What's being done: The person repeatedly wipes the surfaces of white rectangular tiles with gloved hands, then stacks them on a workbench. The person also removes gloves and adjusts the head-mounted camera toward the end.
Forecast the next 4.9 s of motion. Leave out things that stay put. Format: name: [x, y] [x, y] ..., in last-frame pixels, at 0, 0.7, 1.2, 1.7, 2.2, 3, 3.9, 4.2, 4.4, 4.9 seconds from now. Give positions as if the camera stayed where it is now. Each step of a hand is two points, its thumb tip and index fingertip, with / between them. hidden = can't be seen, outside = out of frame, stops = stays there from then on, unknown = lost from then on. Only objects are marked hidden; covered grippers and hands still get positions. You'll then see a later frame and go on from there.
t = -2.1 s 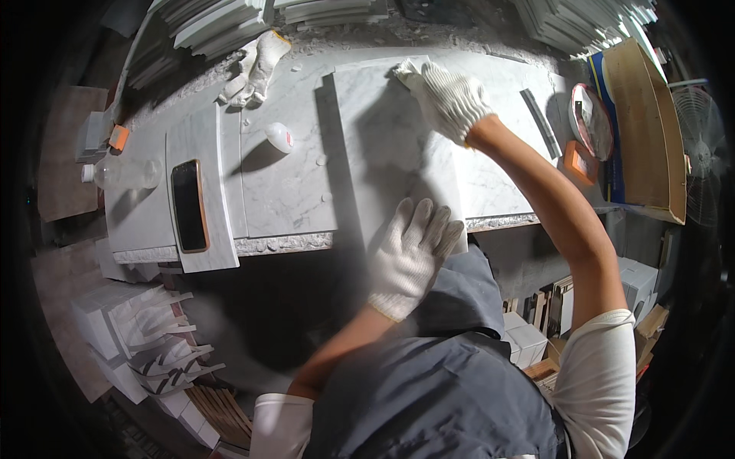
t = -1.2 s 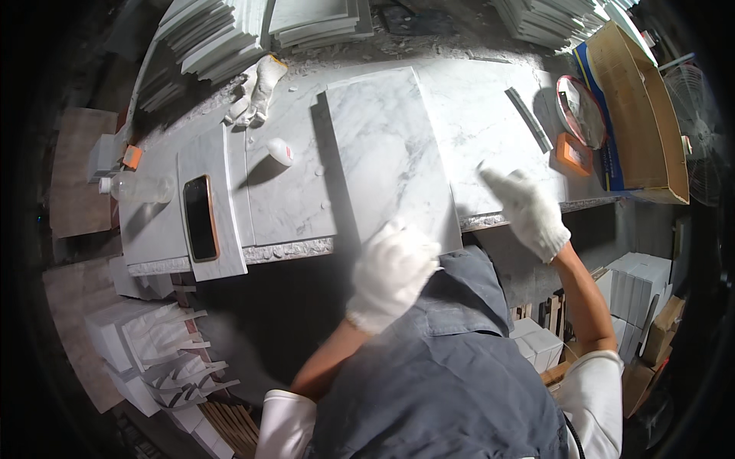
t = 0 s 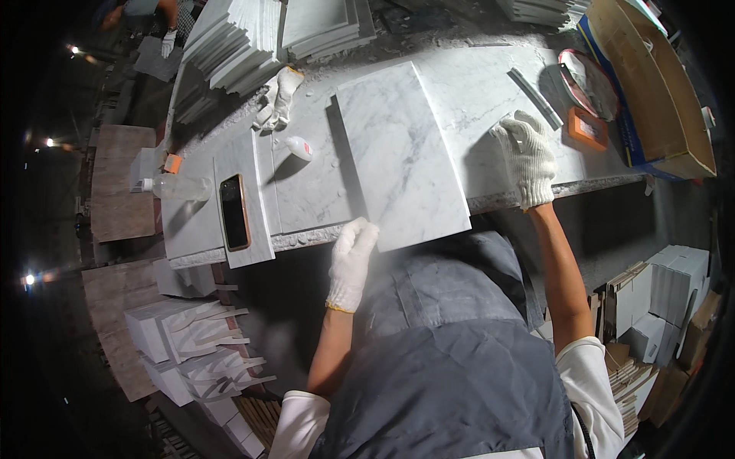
white marble tile: [402, 155] [395, 152] [391, 151] [393, 155] [389, 148] [389, 148] [370, 125] [366, 120] stops
small white cloth wad: [501, 132] [494, 122] [494, 122] [491, 124] [492, 135] [439, 139] [408, 119] [407, 108] [400, 93] [380, 73]
left hand: [372, 229]/[372, 225] [378, 221]/[369, 222] [368, 206]/[369, 205] [371, 206]/[368, 212] [339, 197]/[329, 216] [437, 220]/[418, 192] [412, 189]/[422, 169] [417, 182]/[422, 162] [422, 183]/[424, 161] [432, 181]/[428, 159]
right hand: [502, 130]/[509, 112] [443, 206]/[445, 179] [441, 217]/[444, 186] [495, 150]/[496, 117] [510, 138]/[498, 134] [455, 156]/[450, 137] [418, 127]/[420, 129] [416, 120]/[415, 115] [419, 113]/[410, 102] [391, 92]/[391, 80]

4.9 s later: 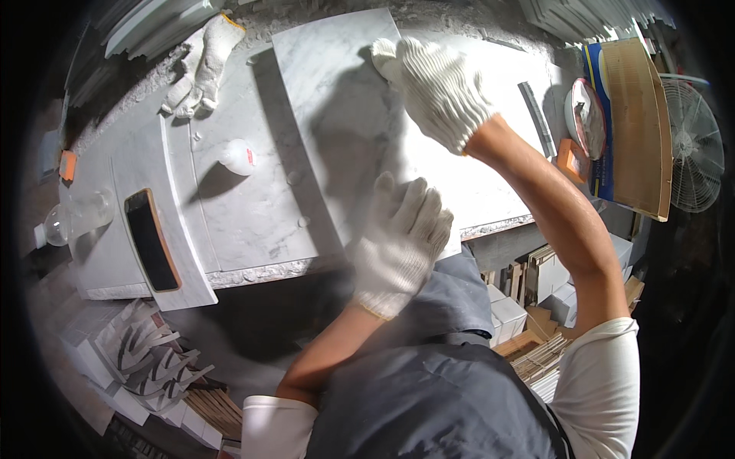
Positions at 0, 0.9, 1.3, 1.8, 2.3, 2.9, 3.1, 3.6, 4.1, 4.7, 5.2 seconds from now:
white marble tile: [350, 120] [355, 117] [354, 116] [355, 118] [352, 116] [370, 135] [379, 142] [371, 134] [366, 134] [358, 111] [355, 110]
small white cloth wad: [384, 53] [404, 128] [407, 145] [407, 153] [398, 146] [437, 181] [500, 125] [515, 119] stops
left hand: [427, 214]/[418, 179] [435, 225]/[450, 197] [434, 228]/[435, 211] [430, 225]/[428, 213] [432, 228]/[433, 197] [407, 260]/[408, 254] [344, 262]/[333, 255] [331, 242]/[305, 217] [333, 214]/[303, 187] [327, 175]/[324, 164] [337, 184]/[328, 168]
right hand: [396, 87]/[394, 66] [397, 139]/[396, 128] [410, 165]/[403, 152] [413, 169]/[413, 166] [410, 167]/[405, 164] [452, 190]/[438, 174] [502, 152]/[497, 124] [513, 140]/[525, 120] [448, 187]/[450, 162] [433, 197]/[441, 170] [421, 208]/[428, 174]

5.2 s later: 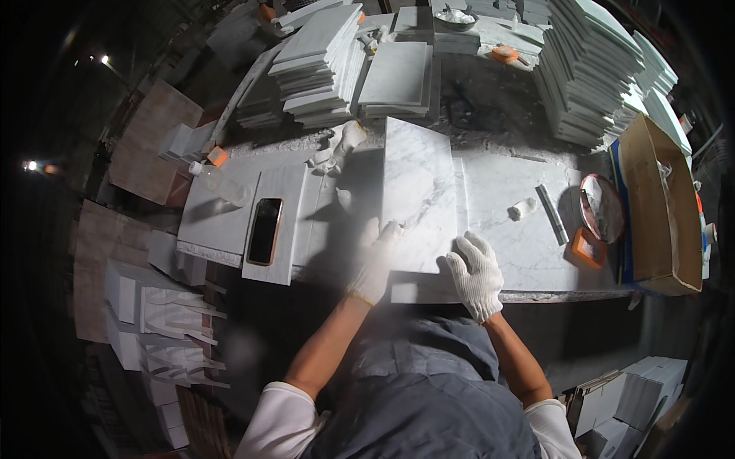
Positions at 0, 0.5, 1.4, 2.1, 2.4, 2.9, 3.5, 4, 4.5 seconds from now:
white marble tile: [418, 195] [409, 176] [310, 38] [316, 52] [316, 52] hidden hidden hidden hidden
left hand: [396, 229]/[394, 223] [364, 220]/[354, 213] [266, 45]/[273, 46] [285, 33]/[280, 29] [454, 267]/[469, 237] [456, 300]/[473, 261] [460, 353]/[471, 324] [371, 312]/[377, 313] [373, 303]/[374, 288]
right hand: [445, 261]/[457, 243] [419, 257]/[421, 261] [418, 254]/[419, 247] [417, 257]/[415, 243] [463, 294]/[464, 284] [500, 316]/[504, 308] [498, 323]/[500, 315] [479, 314]/[480, 303] [476, 316]/[479, 301]

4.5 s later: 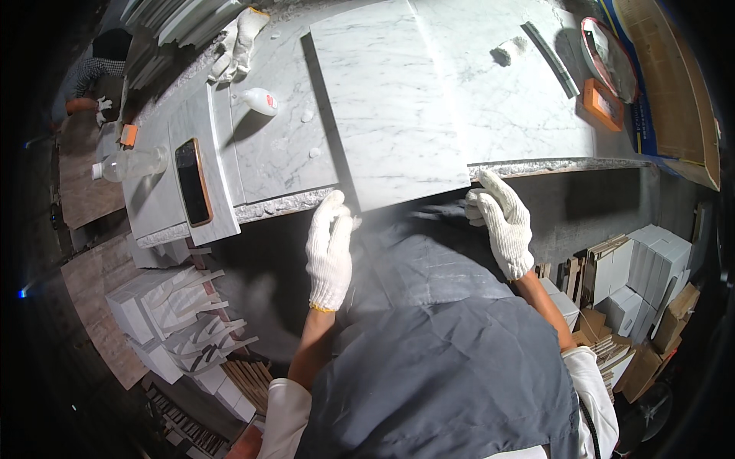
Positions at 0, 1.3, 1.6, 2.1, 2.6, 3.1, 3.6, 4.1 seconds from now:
small white cloth wad: [510, 50] [510, 50] [510, 50] [510, 50] [508, 53] [400, 67] [385, 41] [393, 50]
left hand: [343, 217]/[337, 195] [376, 200]/[367, 184] [374, 202]/[367, 185] [355, 212]/[346, 191] [348, 207]/[339, 189] [415, 163]/[409, 132] [421, 166]/[419, 129] [425, 167]/[420, 136]
right hand: [479, 199]/[478, 177] [350, 72]/[368, 21] [415, 230]/[409, 170] [482, 203]/[484, 175] [507, 59]/[519, 50] [421, 98]/[406, 75] [386, 57]/[386, 48] [395, 63]/[391, 53]

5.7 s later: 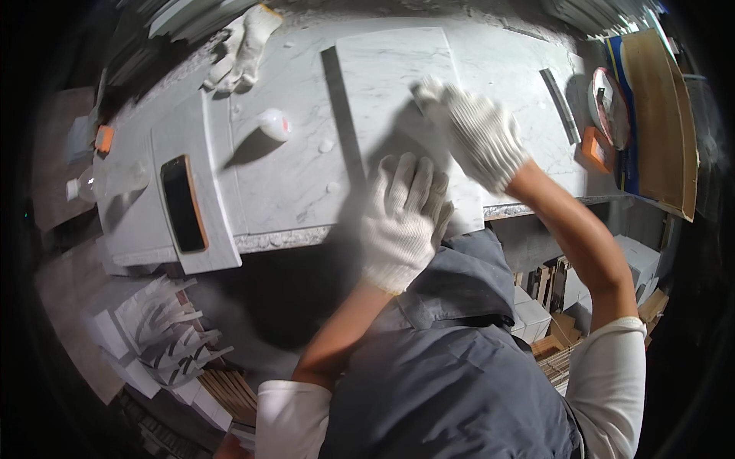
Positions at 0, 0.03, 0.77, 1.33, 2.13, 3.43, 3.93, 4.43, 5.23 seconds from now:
white marble tile: [402, 126] [402, 126] [402, 126] [404, 132] [400, 132] outside outside outside outside
small white cloth wad: [426, 92] [430, 108] [529, 120] stops
left hand: [439, 209]/[440, 174] [438, 209]/[439, 174] [341, 234]/[337, 218] [371, 226]/[357, 208] [366, 203]/[349, 199] [406, 207]/[397, 205] [419, 215]/[407, 186] [447, 183]/[443, 147] [417, 191]/[412, 138]
right hand: [443, 121]/[434, 98] [446, 141]/[438, 118] [552, 150]/[553, 126] [477, 222]/[475, 199] [462, 241]/[470, 211] outside outside [524, 66]/[511, 74] [544, 189]/[535, 178]

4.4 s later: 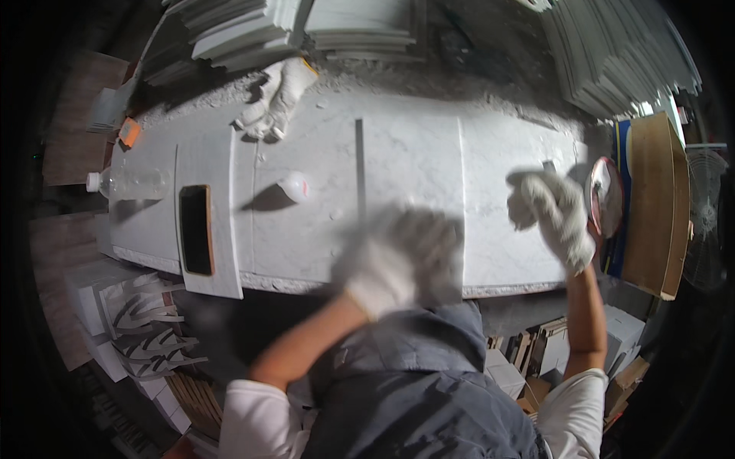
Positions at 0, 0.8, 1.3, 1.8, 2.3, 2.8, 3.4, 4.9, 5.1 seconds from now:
white marble tile: [411, 201] [411, 201] [411, 201] [410, 211] [407, 237] [370, 234] [56, 266] hidden hidden
left hand: [438, 261]/[441, 227] [411, 262]/[415, 215] [417, 336]/[411, 329] [371, 296]/[373, 302] [368, 300]/[376, 300] [357, 319]/[350, 313] [169, 370]/[159, 353] [97, 410]/[90, 395] [93, 404]/[91, 394]
right hand: [525, 172]/[513, 173] [525, 275]/[520, 262] [493, 295]/[491, 283] [452, 291]/[439, 304] [442, 319]/[434, 336] [415, 329]/[403, 320] [217, 377]/[202, 339] [291, 325]/[277, 324] [293, 320]/[278, 322]

